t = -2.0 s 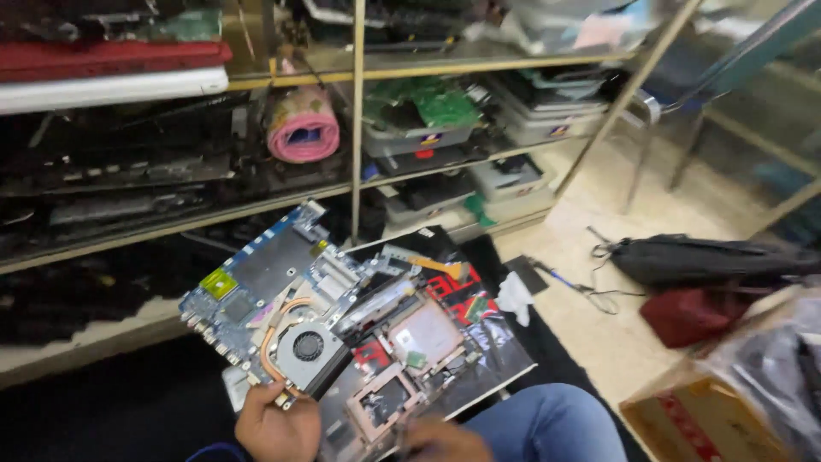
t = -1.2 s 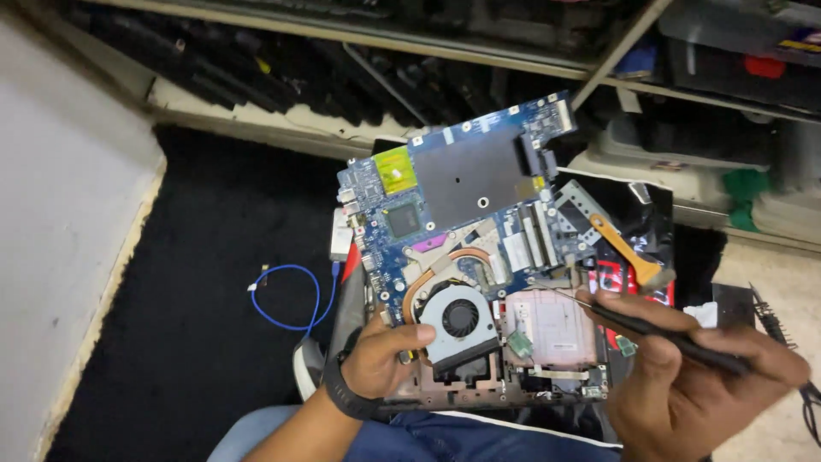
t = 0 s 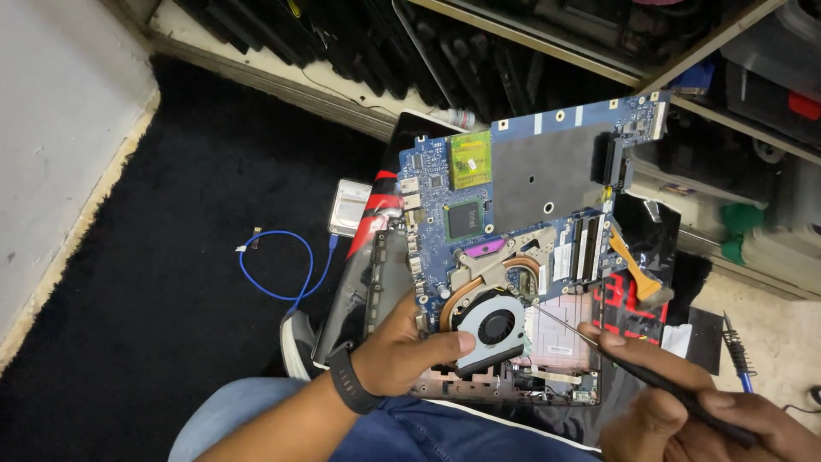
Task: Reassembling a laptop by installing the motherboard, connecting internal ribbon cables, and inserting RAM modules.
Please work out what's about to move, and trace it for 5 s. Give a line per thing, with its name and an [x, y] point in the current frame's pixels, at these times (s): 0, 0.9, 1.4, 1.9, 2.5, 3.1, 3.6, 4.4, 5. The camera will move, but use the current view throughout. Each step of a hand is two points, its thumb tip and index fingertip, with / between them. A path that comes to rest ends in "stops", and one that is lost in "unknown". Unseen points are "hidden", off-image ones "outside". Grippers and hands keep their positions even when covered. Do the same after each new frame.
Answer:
blue laptop motherboard with fan: [513, 225] [503, 220] [502, 220] [516, 228] [523, 233] [528, 244] stops
black-handled screwdriver: [635, 372] [604, 389] [623, 363] [606, 361] [612, 369] [623, 378] [618, 378] [625, 386] [626, 385]
left hand: [469, 334]/[477, 283] [468, 334]/[482, 291] [467, 332]/[482, 294] [474, 340]/[459, 339] [476, 344]/[454, 348] [479, 354]/[482, 338] [476, 353]/[472, 339] [470, 358]/[455, 336] [469, 355]/[465, 320]
right hand: [701, 374]/[615, 341] [621, 427]/[577, 364] [647, 400]/[640, 377] [603, 382]/[606, 346] [642, 372]/[645, 361] [645, 387]/[663, 371] [639, 387]/[629, 366] [641, 404]/[653, 385] [644, 395]/[652, 392]

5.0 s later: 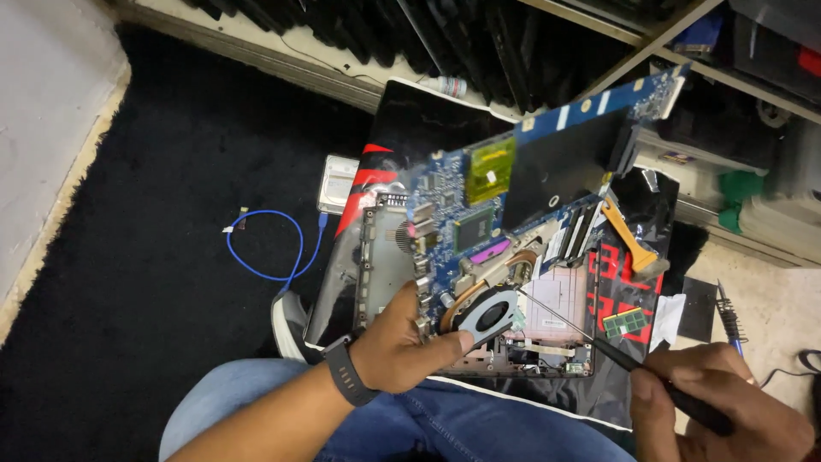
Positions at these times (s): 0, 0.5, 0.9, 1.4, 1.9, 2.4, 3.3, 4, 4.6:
black-handled screwdriver: [623, 361] [630, 365] [616, 359] [614, 356] [615, 362] [617, 363] [619, 377] [623, 382] [614, 383]
left hand: [464, 334]/[459, 299] [464, 338]/[461, 305] [465, 332]/[468, 282] [458, 335]/[454, 287] [468, 334]/[480, 301] [470, 339]/[474, 308] [468, 341]/[482, 295] [469, 343]/[479, 281] [470, 340]/[487, 290]
right hand: [642, 371]/[650, 367] [658, 367]/[664, 379] [643, 370]/[638, 369] [656, 379]/[640, 360] [649, 372]/[645, 369] [637, 369]/[656, 387] [618, 391]/[650, 406] [629, 390]/[678, 445] [623, 396]/[669, 434]

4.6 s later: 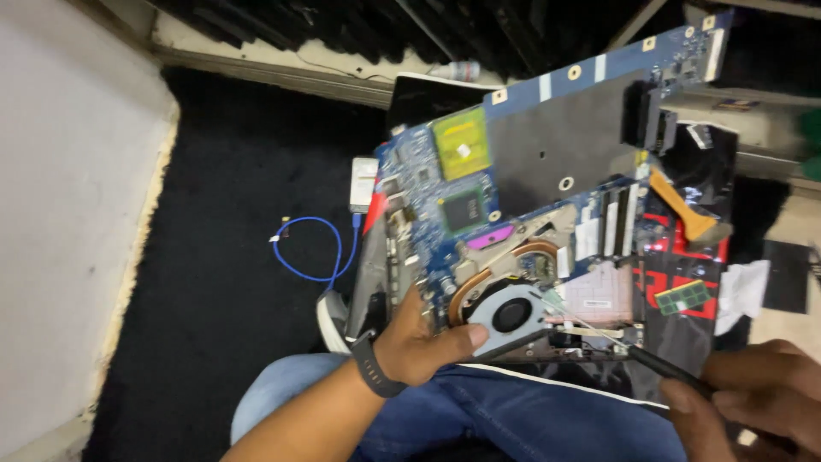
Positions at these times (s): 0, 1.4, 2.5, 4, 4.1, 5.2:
blue laptop motherboard with fan: [529, 208] [531, 257] [577, 237] [580, 278] stops
black-handled screwdriver: [654, 363] [801, 404] hidden hidden hidden hidden
left hand: [487, 326]/[503, 275] [427, 327]/[444, 300] [492, 254]/[486, 215] [467, 279]/[471, 186] [453, 285]/[459, 181] [456, 303]/[440, 175]
right hand: [666, 377]/[722, 417] outside [753, 271]/[820, 166] [724, 286]/[796, 267] [713, 287]/[816, 260] [719, 297]/[755, 242]

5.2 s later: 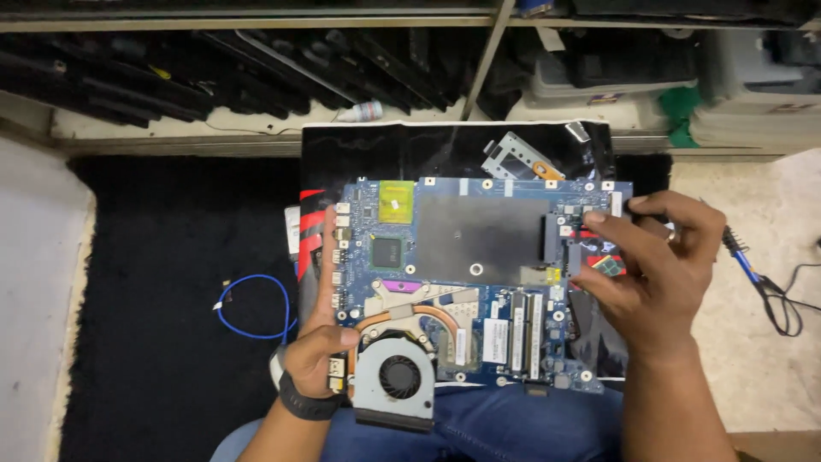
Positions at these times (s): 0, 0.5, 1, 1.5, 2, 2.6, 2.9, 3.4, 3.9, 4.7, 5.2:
blue laptop motherboard with fan: [462, 285] [467, 280] [463, 271] [364, 245] [295, 231] [405, 273] [452, 340] [463, 230] [415, 233] [475, 258] [488, 270]
green RAM module: [608, 267] [608, 267] [608, 267] [608, 267] [601, 278] [648, 232] [586, 275] [589, 235] [571, 252] [507, 304] [460, 316]
left hand: [358, 332]/[329, 218] [366, 337]/[322, 226] [367, 337]/[323, 227] [266, 308]/[271, 228] [242, 312]/[306, 297] [297, 293]/[334, 276] [349, 318]/[385, 260] [305, 333]/[377, 253] [390, 336]/[348, 226] [416, 355]/[401, 255] [420, 361]/[415, 265]
right hand: [577, 274]/[594, 222] [572, 261]/[591, 211] [568, 243]/[574, 201] [641, 243]/[637, 232] [605, 294]/[606, 270] [607, 230]/[594, 204] [548, 288]/[524, 270] [558, 226]/[542, 216] [588, 230]/[539, 225] [525, 317]/[513, 275] [482, 327]/[471, 304]

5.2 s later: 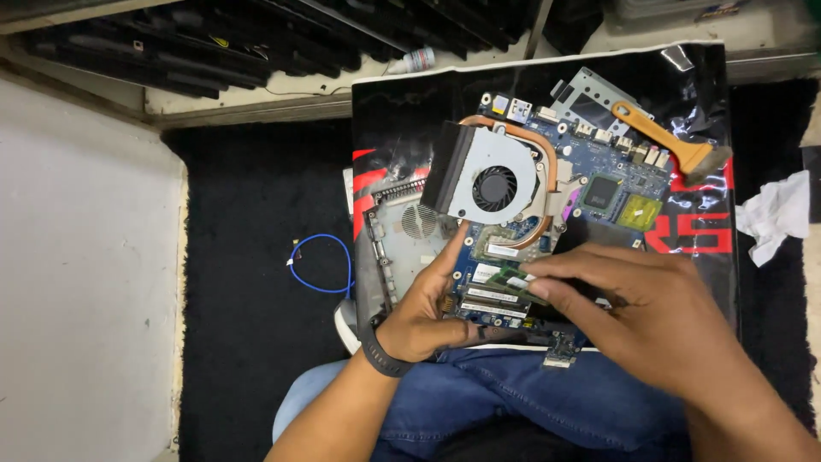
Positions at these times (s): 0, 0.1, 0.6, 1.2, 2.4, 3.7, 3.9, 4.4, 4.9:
green RAM module: [516, 278] [512, 278] [571, 288] [568, 256] [572, 269] [518, 283] [517, 282] [508, 274] [500, 271]
left hand: [474, 323]/[469, 224] [477, 323]/[469, 224] [475, 321]/[467, 216] [471, 322]/[466, 213] [488, 329]/[476, 215] [494, 329]/[482, 221] [497, 327]/[482, 222] [494, 317]/[471, 215] [495, 309]/[465, 213]
right hand: [540, 291]/[528, 266] [536, 289]/[523, 265] [602, 283]/[576, 274] [593, 284]/[571, 259] [579, 255]/[571, 261] [527, 292]/[525, 278] [524, 293]/[524, 280] [512, 282]/[520, 267] [517, 279]/[507, 254]

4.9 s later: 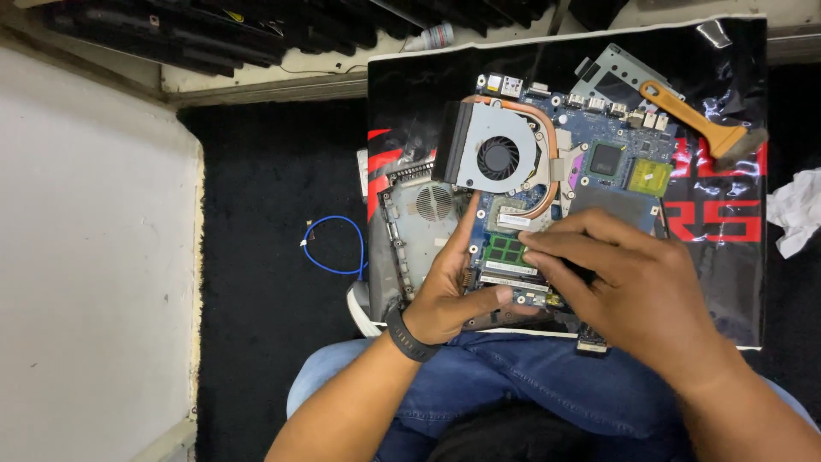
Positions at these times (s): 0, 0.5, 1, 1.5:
right hand: [532, 262]/[524, 237] [534, 268]/[525, 247] [534, 265]/[530, 252] [541, 245]/[521, 248]

